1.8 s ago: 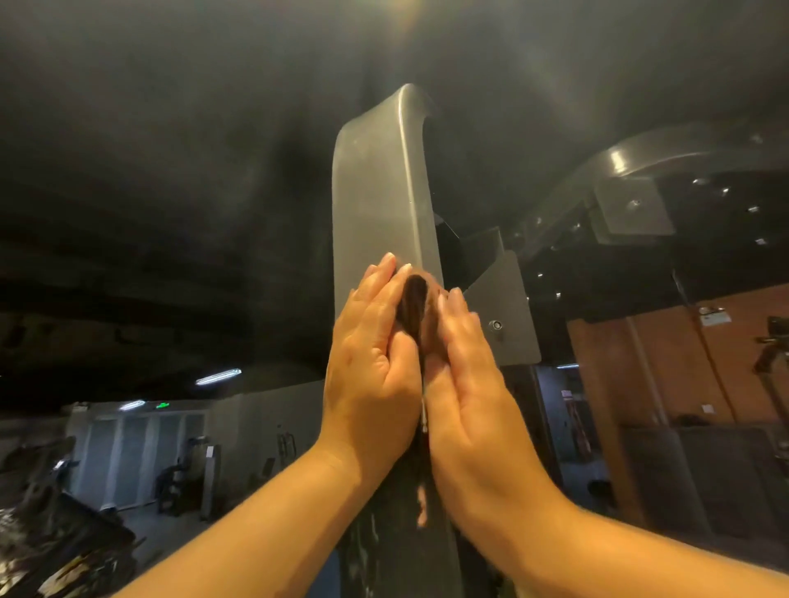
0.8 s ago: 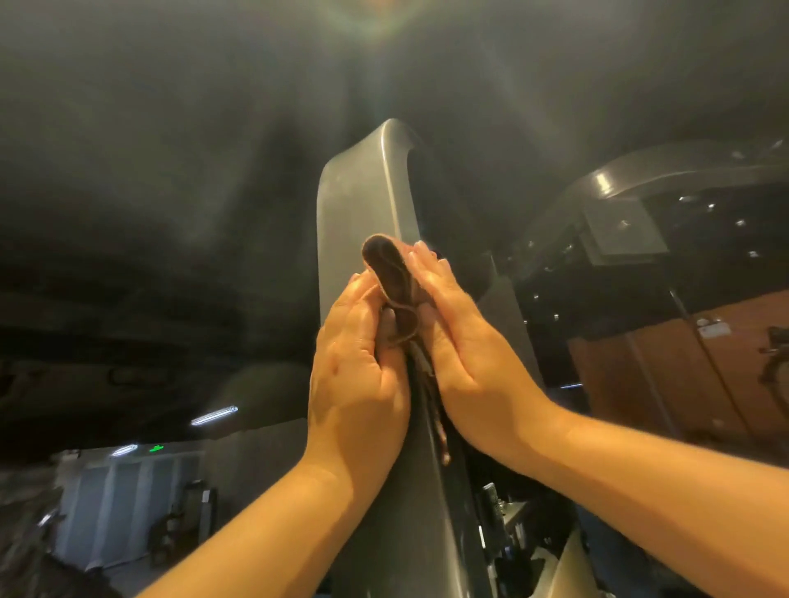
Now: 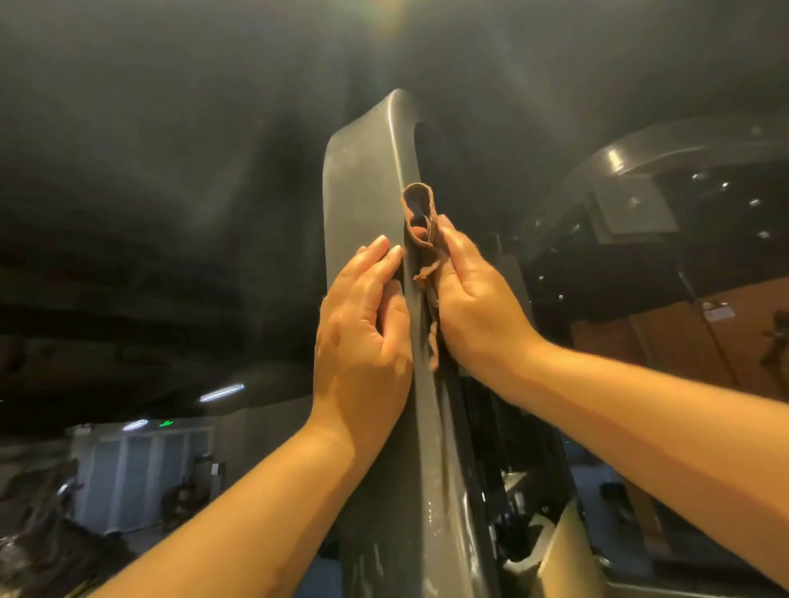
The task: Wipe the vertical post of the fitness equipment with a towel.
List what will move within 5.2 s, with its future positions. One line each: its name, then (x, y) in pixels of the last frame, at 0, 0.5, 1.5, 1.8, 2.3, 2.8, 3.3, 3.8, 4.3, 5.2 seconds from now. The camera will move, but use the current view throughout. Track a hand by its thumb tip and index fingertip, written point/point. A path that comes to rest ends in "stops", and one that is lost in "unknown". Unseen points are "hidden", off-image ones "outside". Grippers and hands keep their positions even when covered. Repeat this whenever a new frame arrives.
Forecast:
brown towel: (424, 237) (458, 362) (488, 476) (493, 586) (488, 512) (507, 569) outside (491, 597) outside (467, 456)
left hand: (396, 290)/(395, 246) (419, 313)/(407, 262) (441, 423)/(426, 348) (445, 440)/(430, 362) (449, 468)/(428, 388) (456, 490)/(437, 404) (454, 507)/(437, 416) (452, 535)/(436, 443) (454, 556)/(433, 458) outside/(331, 514)
right hand: (433, 248)/(424, 211) (468, 385)/(458, 316) (500, 509)/(493, 414) outside/(514, 514) (517, 556)/(499, 453) outside/(512, 500) outside/(514, 531) (514, 594)/(482, 522) outside/(512, 513) (443, 549)/(392, 454)

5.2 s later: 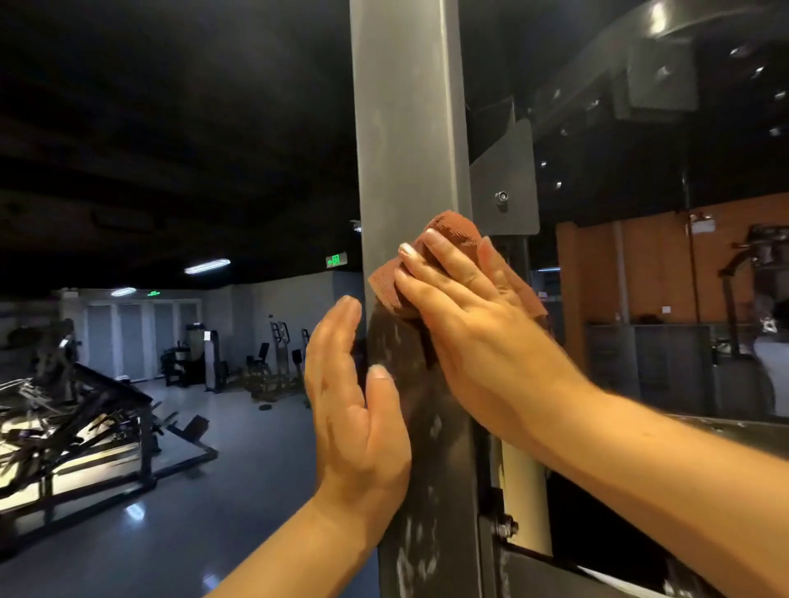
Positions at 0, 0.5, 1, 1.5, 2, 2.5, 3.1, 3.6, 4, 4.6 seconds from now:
brown towel: (454, 269) (411, 246) (411, 286) (395, 239) (400, 290) (414, 391) (410, 394) (414, 404) (415, 376) (435, 425)
left hand: (372, 366)/(353, 301) (460, 267)/(378, 212) (431, 291)/(385, 233) (393, 247)/(379, 190) (398, 303)/(385, 241) (415, 407)/(395, 343) (415, 412)/(391, 351) (423, 423)/(400, 359) (422, 392)/(391, 331) (442, 460)/(421, 391)
right hand: (429, 326)/(398, 265) (438, 273)/(416, 198) (443, 276)/(448, 204) (445, 282)/(456, 211) (447, 285)/(463, 217) (448, 318)/(461, 246) (447, 323)/(462, 253) (448, 326)/(465, 257) stops

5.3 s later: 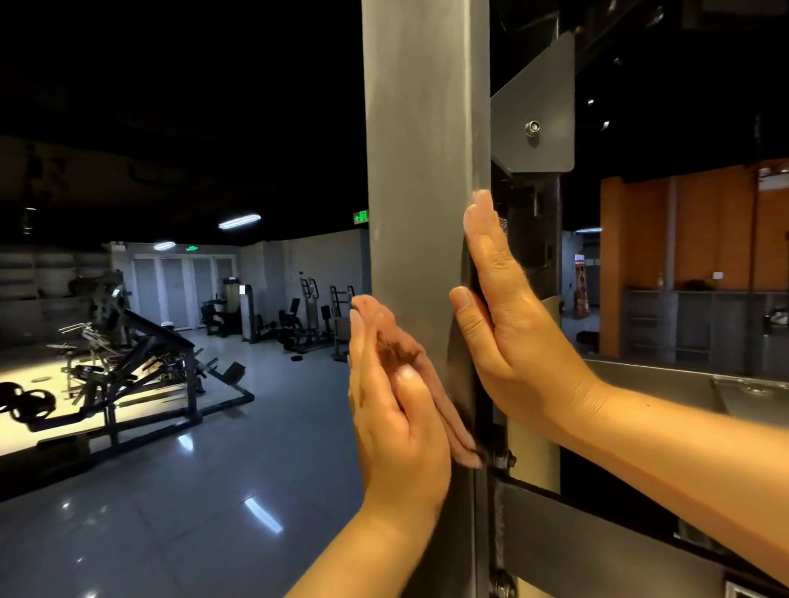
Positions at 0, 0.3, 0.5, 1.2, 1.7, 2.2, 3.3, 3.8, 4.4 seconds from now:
brown towel: (404, 360) (449, 370) (391, 330) (442, 367) (426, 329) (456, 298) (466, 280) (473, 199) (468, 50)
left hand: (398, 364)/(360, 303) (451, 403)/(438, 332) (387, 334)/(352, 278) (448, 388)/(421, 316) (429, 343)/(406, 272) (461, 331)/(434, 251) (437, 252)/(446, 183) (444, 203)/(452, 137) (438, 92)/(443, 27)
right hand: (456, 292)/(472, 208) (459, 294)/(479, 210) (459, 295)/(479, 212) (460, 312)/(478, 235) (460, 322)/(476, 243) (466, 338)/(486, 254) (483, 283)/(480, 220) (470, 246)/(486, 173) (465, 73)/outside

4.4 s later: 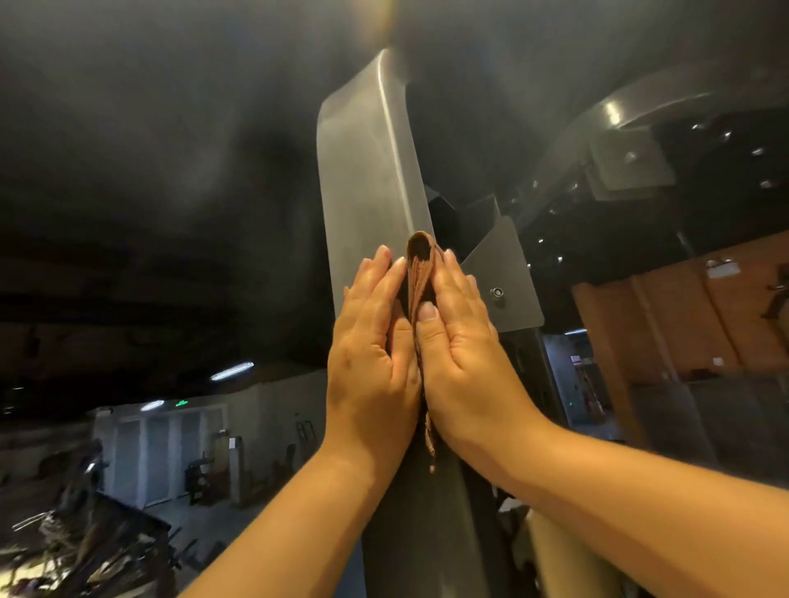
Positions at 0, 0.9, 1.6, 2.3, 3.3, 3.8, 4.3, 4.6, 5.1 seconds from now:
brown towel: (420, 281) (403, 214) (441, 421) outside outside (431, 545) (438, 510) (399, 410) (396, 327)
left hand: (399, 313)/(396, 262) (394, 316)/(387, 255) (418, 392)/(409, 328) (434, 520)/(427, 441) (426, 566)/(407, 481) outside/(360, 529) (455, 531)/(401, 446) (384, 428)/(358, 359) (398, 333)/(348, 277)
right hand: (421, 301)/(428, 241) (413, 220)/(417, 169) (454, 491)/(447, 401) outside/(493, 582) outside/(430, 580) outside/(400, 498) (473, 556)/(405, 452) (444, 398)/(439, 319) (446, 396)/(447, 324)

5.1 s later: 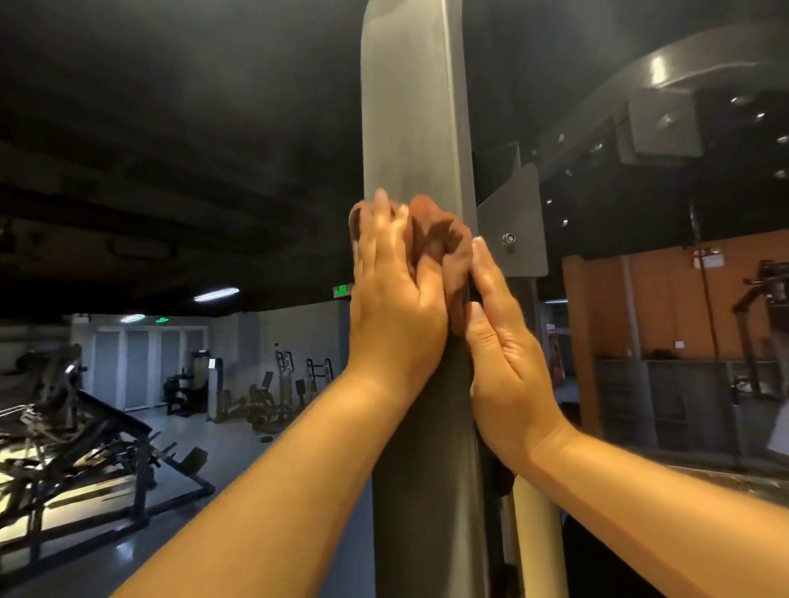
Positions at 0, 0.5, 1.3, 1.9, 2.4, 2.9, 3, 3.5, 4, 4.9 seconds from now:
brown towel: (427, 244) (421, 375) (431, 535) outside outside outside outside outside outside outside
left hand: (429, 249)/(385, 190) (424, 401)/(390, 331) (415, 548)/(400, 467) outside/(385, 544) outside outside outside outside outside outside
right hand: (468, 309)/(476, 247) (465, 365)/(480, 289) (455, 435)/(477, 345) (466, 530)/(457, 425) (455, 542)/(423, 463) (446, 590)/(402, 502) outside/(398, 531) outside/(400, 565) outside/(391, 596) outside

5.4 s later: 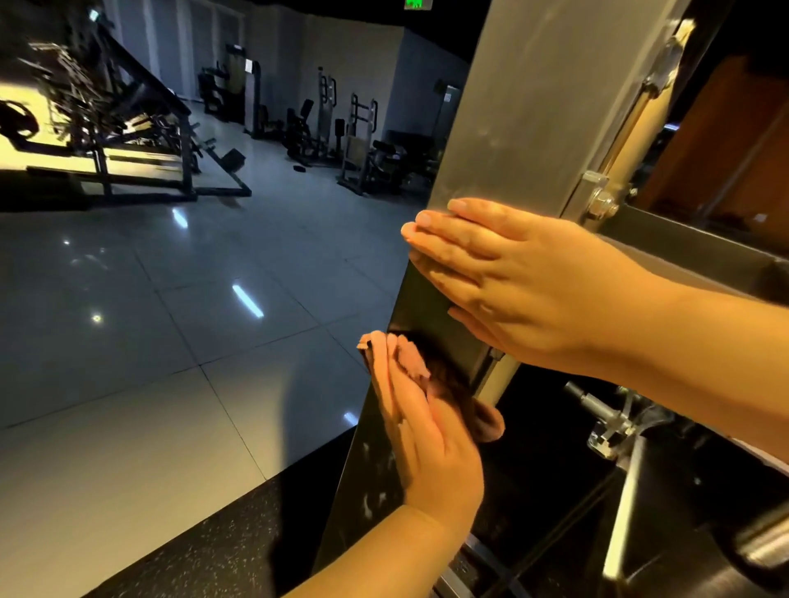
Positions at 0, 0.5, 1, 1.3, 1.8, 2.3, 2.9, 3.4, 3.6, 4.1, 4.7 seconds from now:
brown towel: (429, 382) (417, 385) (411, 394) (398, 400) (401, 404) (388, 437) (410, 383) (424, 312) (454, 292) (431, 260) (433, 207)
left hand: (425, 375)/(375, 339) (394, 367)/(365, 341) (395, 376)/(351, 346) (393, 386)/(361, 356) (371, 374)/(360, 351) (349, 418)/(350, 403) (369, 356)/(369, 352) (427, 294)/(381, 271) (466, 292)/(409, 235) (420, 260)/(395, 221) (421, 235)/(421, 219)
right hand: (457, 298)/(429, 239) (436, 310)/(420, 237) (427, 310)/(411, 241) (422, 325)/(402, 256) (419, 339)/(395, 270) (425, 355)/(399, 295) (478, 290)/(449, 232) (495, 264)/(471, 200) (497, 257)/(473, 192) (448, 299)/(421, 241) (483, 243)/(452, 204)

